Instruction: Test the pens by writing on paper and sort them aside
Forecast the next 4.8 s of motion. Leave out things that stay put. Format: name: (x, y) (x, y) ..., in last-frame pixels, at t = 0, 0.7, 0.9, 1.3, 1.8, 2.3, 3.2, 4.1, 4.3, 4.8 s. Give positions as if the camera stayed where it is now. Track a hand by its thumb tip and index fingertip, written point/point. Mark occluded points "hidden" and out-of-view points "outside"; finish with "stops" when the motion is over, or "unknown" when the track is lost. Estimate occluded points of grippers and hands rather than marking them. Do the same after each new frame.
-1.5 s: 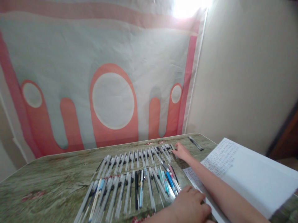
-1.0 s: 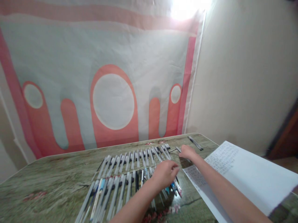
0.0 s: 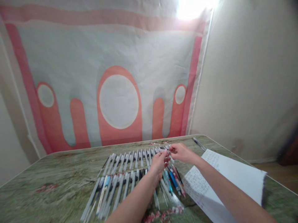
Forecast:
clear pen with black end: (167, 151) (150, 149) (150, 149) (153, 151) (157, 151) stops
left hand: (167, 150)/(169, 153) (149, 150)/(148, 148) (149, 150)/(148, 149) (151, 151)/(151, 150) (155, 151)/(157, 151) (155, 152)/(157, 151) (154, 151)/(157, 151) stops
right hand: (172, 154)/(170, 154) (176, 149)/(171, 149) (176, 150)/(171, 149) (175, 148)/(171, 147) (176, 139)/(171, 140) (177, 150)/(173, 146) (175, 152)/(173, 151) (170, 148)/(168, 147) stops

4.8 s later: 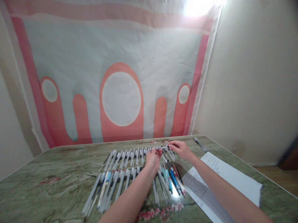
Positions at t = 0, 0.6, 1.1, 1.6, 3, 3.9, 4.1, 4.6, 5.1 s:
clear pen with black end: (159, 148) (158, 148) (158, 148) (158, 148) (161, 147) (174, 146) (182, 141) (215, 152) (240, 161)
handwritten sheet of white paper: (220, 186) (220, 186) (220, 186) (220, 186) (220, 186) (220, 186) (220, 186) (225, 196) (227, 193)
left hand: (154, 148)/(156, 149) (154, 148)/(155, 148) (156, 148)/(156, 148) (156, 147)/(157, 148) (157, 147)/(158, 148) (168, 147)/(170, 149) (188, 164)/(191, 164) outside outside/(225, 218)
right hand: (171, 146)/(168, 145) (170, 148)/(167, 145) (170, 146)/(171, 152) (171, 145)/(172, 151) (171, 146)/(173, 152) (172, 148)/(166, 148) (179, 141)/(173, 143) (203, 151)/(203, 152) (230, 164)/(232, 168)

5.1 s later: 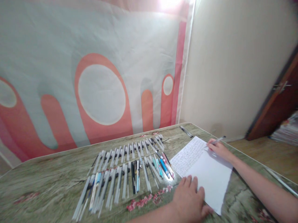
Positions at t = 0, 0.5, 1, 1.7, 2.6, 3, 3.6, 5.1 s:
clear pen with black end: (216, 141) (215, 143) (215, 142) (215, 142) (215, 141) (192, 140) (166, 138) (164, 139)
handwritten sheet of white paper: (205, 170) (204, 169) (204, 169) (204, 170) (204, 170) (205, 169) (204, 166) (194, 161)
left hand: (216, 216)/(204, 190) (216, 214)/(203, 188) (217, 215)/(202, 189) (216, 214)/(203, 188) (215, 214)/(202, 188) (213, 215)/(202, 192) (203, 195)/(201, 188) (159, 152)/(159, 152)

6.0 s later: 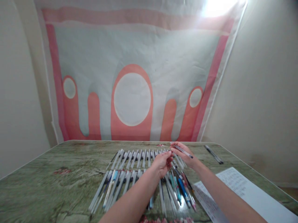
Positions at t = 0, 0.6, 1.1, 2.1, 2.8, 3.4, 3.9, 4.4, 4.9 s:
clear pen with black end: (183, 151) (183, 151) (183, 153) (191, 141) (190, 139) (190, 139) (189, 140) (191, 139) (192, 153)
right hand: (174, 150)/(172, 146) (174, 150)/(172, 146) (174, 150)/(172, 147) (180, 141)/(177, 142) (180, 141)/(180, 145) (180, 142)/(180, 146) (179, 143)/(179, 146) (182, 141)/(181, 144) (188, 153)/(187, 149)

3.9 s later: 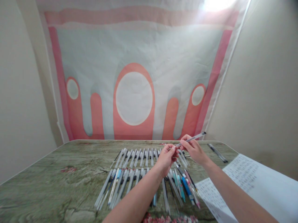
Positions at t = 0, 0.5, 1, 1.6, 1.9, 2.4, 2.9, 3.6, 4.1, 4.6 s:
clear pen with black end: (192, 138) (194, 137) (195, 152) (187, 149) (185, 150) (189, 149) (189, 151) (188, 152) (191, 149) (192, 146)
left hand: (175, 147)/(175, 150) (176, 147)/(177, 150) (174, 147)/(175, 151) (177, 150)/(174, 150) (173, 147)/(172, 149) (168, 144)/(167, 146) (151, 135)/(151, 136) (154, 166)/(157, 161) (168, 148)/(166, 143) (172, 147)/(169, 144)
right hand: (182, 141)/(182, 145) (185, 139)/(184, 142) (191, 152)/(190, 147) (180, 150)/(177, 143) (177, 151)/(174, 145) (181, 147)/(178, 146) (182, 149)/(179, 147) (181, 150)/(178, 149) (182, 145)/(175, 146) (185, 142)/(181, 147)

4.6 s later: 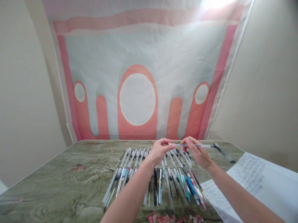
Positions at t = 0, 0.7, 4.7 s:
clear pen with black end: (196, 146) (196, 144) (223, 149)
clear pen cap: (173, 145) (180, 147) hidden
left hand: (175, 147)/(172, 144) (183, 149)/(183, 147) (192, 163)/(192, 161)
right hand: (188, 141)/(184, 146) (186, 141)/(184, 147) (184, 154)/(185, 156)

